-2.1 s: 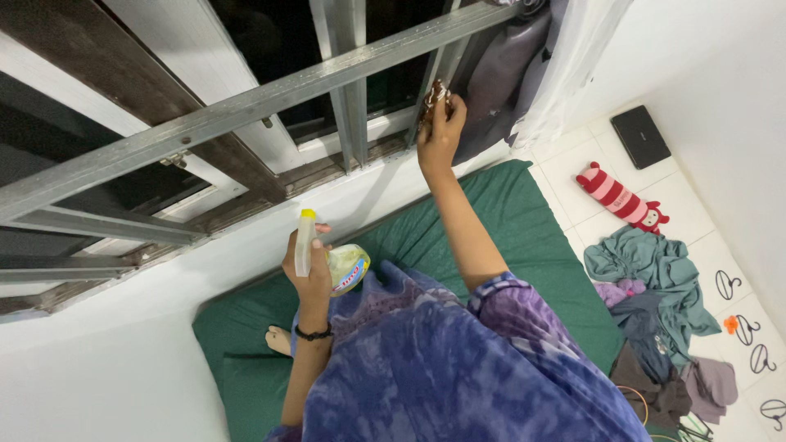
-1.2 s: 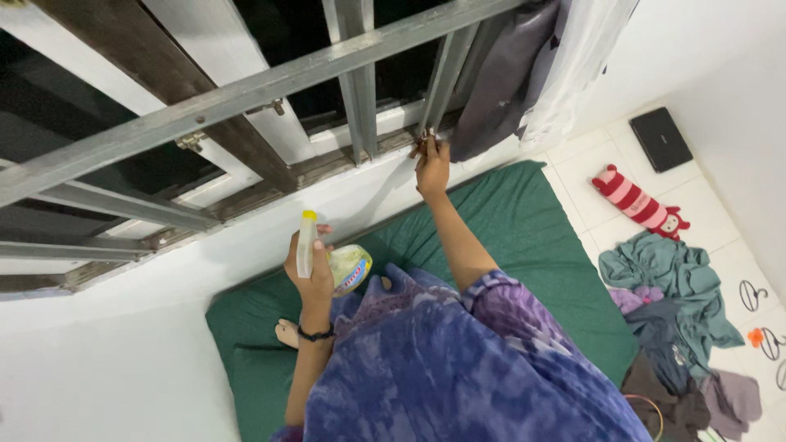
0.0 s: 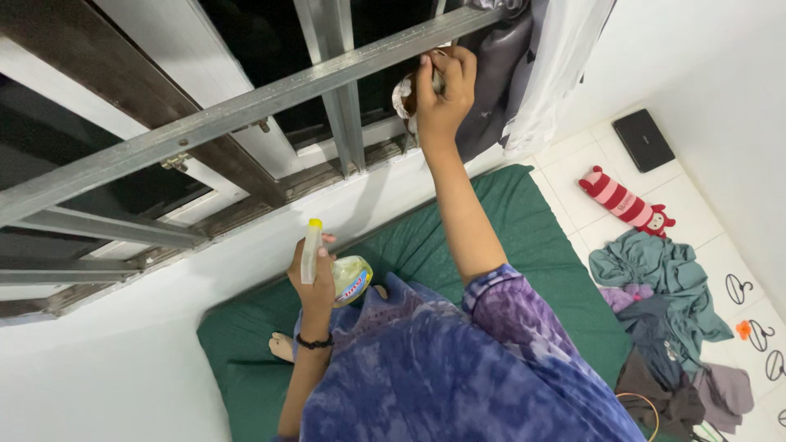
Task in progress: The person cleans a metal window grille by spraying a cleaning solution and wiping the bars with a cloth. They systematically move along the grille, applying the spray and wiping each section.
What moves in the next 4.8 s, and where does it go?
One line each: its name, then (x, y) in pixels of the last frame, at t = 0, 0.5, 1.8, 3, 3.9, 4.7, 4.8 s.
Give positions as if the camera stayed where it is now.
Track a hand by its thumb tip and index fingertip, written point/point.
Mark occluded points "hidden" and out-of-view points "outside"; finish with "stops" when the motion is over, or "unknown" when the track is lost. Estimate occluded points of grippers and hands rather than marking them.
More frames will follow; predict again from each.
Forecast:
brown and white patterned cloth: (420, 91) (423, 100) (409, 159) (425, 88) (407, 155) (410, 117) (418, 88)
right hand: (425, 59)/(431, 58) (431, 77)/(439, 75) (414, 141)/(417, 124) (429, 74)/(456, 44) (410, 147)/(422, 123) (416, 115)/(437, 95) (415, 91)/(441, 75)

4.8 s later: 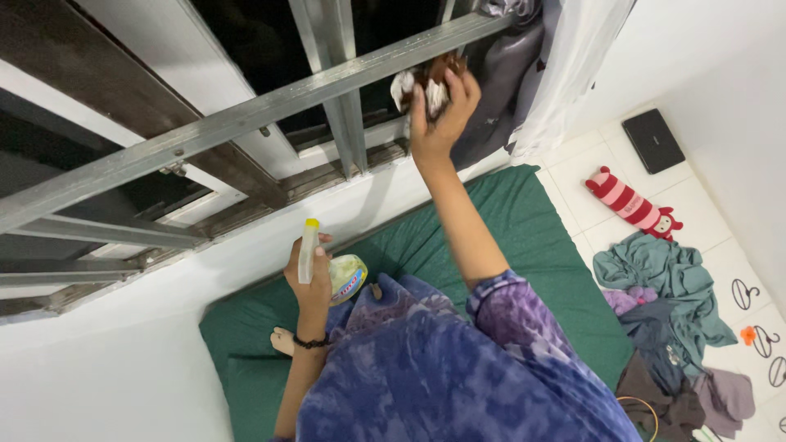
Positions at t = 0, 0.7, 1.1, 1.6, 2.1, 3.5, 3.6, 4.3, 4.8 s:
brown and white patterned cloth: (424, 87) (442, 93) (439, 88) (456, 76) (441, 115) (435, 125) (434, 130) (444, 116) (441, 135)
left hand: (319, 245)/(321, 234) (315, 243)/(319, 231) (314, 243)/(316, 232) (319, 244)/(322, 233) (321, 242)/(324, 229) (321, 247)/(324, 235) (320, 248)/(324, 237) (322, 254)/(322, 241) (320, 261)/(320, 250)
right hand: (421, 90)/(447, 74) (421, 105)/(414, 96) (422, 103)/(437, 87) (431, 75)/(483, 65) (418, 122)/(452, 112) (414, 137)/(447, 122) (413, 140)/(448, 126) (426, 123)/(461, 106) (423, 138)/(453, 124)

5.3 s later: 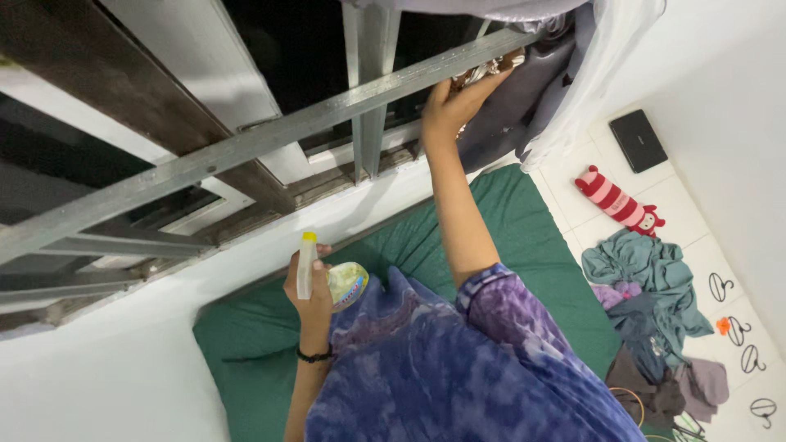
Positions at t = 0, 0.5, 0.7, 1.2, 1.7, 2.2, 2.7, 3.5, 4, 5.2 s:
spray bottle with yellow nozzle: (329, 276) (324, 264) (324, 263) (316, 271) (330, 254) (342, 231) (314, 265) (306, 275) (304, 276) (288, 285)
brown and white patterned cloth: (484, 71) (474, 97) (462, 117) (442, 144) (417, 159) (407, 137) (399, 119) (382, 117) (383, 155) (373, 136)
left hand: (316, 258)/(315, 242) (314, 243)/(319, 229) (314, 244)/(322, 230) (303, 252)/(309, 235) (326, 238)/(332, 225) (344, 209)/(350, 200) (303, 244)/(310, 226) (296, 254)/(301, 234) (293, 256)/(300, 237) (272, 263)/(280, 248)
right hand: (447, 76)/(506, 67) (444, 106)/(492, 91) (440, 120)/(476, 106) (431, 155)/(447, 148) (424, 158)/(443, 132) (407, 138)/(431, 114) (381, 119)/(402, 112) (366, 107)/(434, 96) (360, 152)/(395, 134) (353, 158)/(371, 132)

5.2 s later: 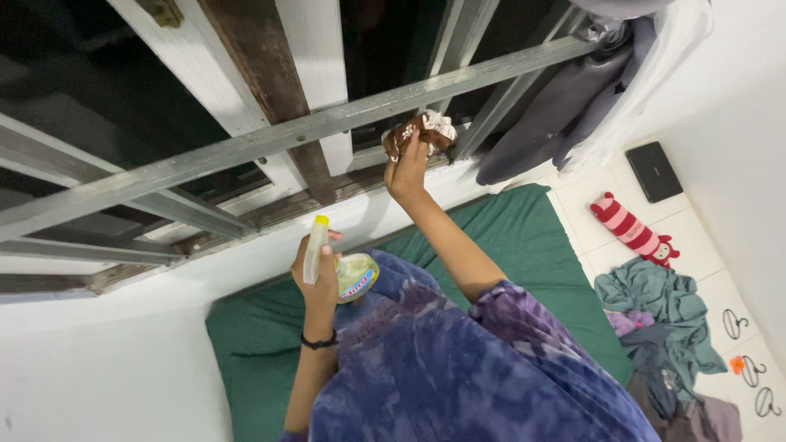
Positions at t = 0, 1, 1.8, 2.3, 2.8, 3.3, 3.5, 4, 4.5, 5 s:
spray bottle with yellow nozzle: (338, 266) (343, 272) (276, 302) (248, 316) (245, 309) (249, 300) (247, 298) (248, 306) (250, 315) (238, 322)
brown and white patterned cloth: (418, 133) (408, 148) (371, 201) (327, 211) (319, 181) (312, 174) (309, 168) (304, 195) (287, 186) (293, 194)
left hand: (325, 243)/(331, 230) (318, 253)/(320, 240) (248, 285)/(252, 266) (237, 297)/(241, 283) (236, 288)/(245, 275) (239, 278)/(247, 262) (236, 276)/(246, 263) (235, 286)/(244, 266) (235, 297)/(242, 275) (220, 304)/(225, 282)
right hand: (395, 154)/(417, 129) (407, 166)/(415, 136) (372, 220)/(366, 201) (333, 227)/(332, 198) (305, 197)/(320, 176) (289, 195)/(310, 169) (280, 188)/(305, 163) (292, 215)/(300, 191) (283, 178)/(284, 156) (270, 195)/(304, 167)

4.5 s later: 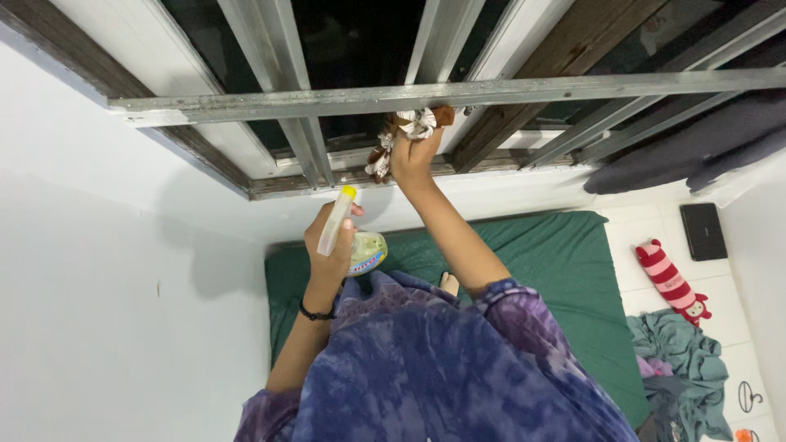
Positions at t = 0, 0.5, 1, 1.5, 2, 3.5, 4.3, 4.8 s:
spray bottle with yellow nozzle: (354, 241) (339, 245) (343, 246) (348, 246) (343, 248) stops
brown and white patterned cloth: (407, 133) (397, 146) (431, 207) (429, 136) (414, 125) (397, 150) (417, 163) (403, 132)
left hand: (348, 219)/(354, 202) (331, 222)/(335, 206) (337, 223)/(341, 208) (341, 225)/(346, 211) (335, 225)/(338, 211) (332, 229)/(336, 215) (330, 231)/(333, 216) (336, 230)/(339, 213)
right hand: (404, 124)/(416, 102) (374, 142)/(416, 123) (434, 205)/(444, 154) (443, 116)/(460, 108) (396, 117)/(441, 100) (378, 140)/(433, 127) (417, 159)/(428, 140) (399, 142)/(403, 123)

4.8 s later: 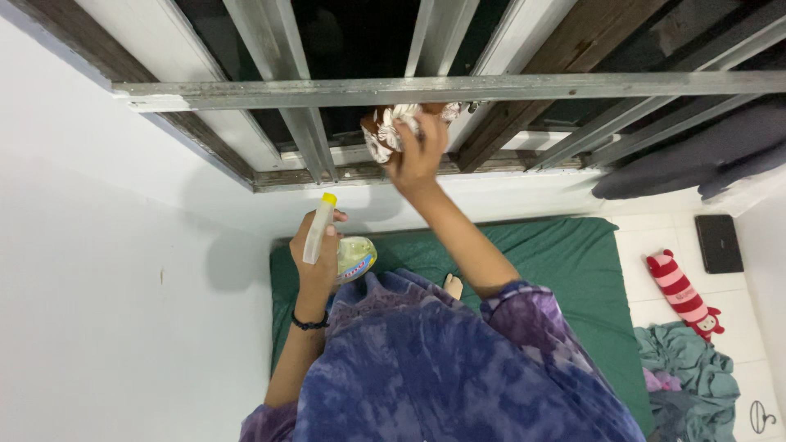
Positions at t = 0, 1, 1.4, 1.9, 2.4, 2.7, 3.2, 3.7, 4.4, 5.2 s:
spray bottle with yellow nozzle: (339, 247) (337, 249) (336, 251) (340, 255) (341, 248) (333, 252) (329, 251) (325, 251) (313, 262) (270, 272)
brown and white patterned cloth: (399, 126) (382, 146) (373, 158) (374, 115) (375, 122) (370, 148) (350, 158) (350, 183) (302, 132) (301, 154)
left hand: (330, 224)/(334, 208) (325, 225)/(330, 208) (325, 226)/(330, 211) (326, 232)/(330, 219) (326, 227)/(328, 214) (318, 229)/(318, 215) (313, 229)/(317, 216) (309, 229)/(313, 217) (294, 242)/(295, 228) (247, 252)/(249, 237)
right hand: (395, 138)/(399, 118) (382, 166)/(381, 145) (372, 181)/(378, 157) (369, 130)/(357, 113) (355, 153)/(349, 136) (358, 176)/(354, 164) (352, 167)/(347, 149) (366, 170)/(360, 153) (320, 122)/(308, 104) (302, 145)/(311, 130)

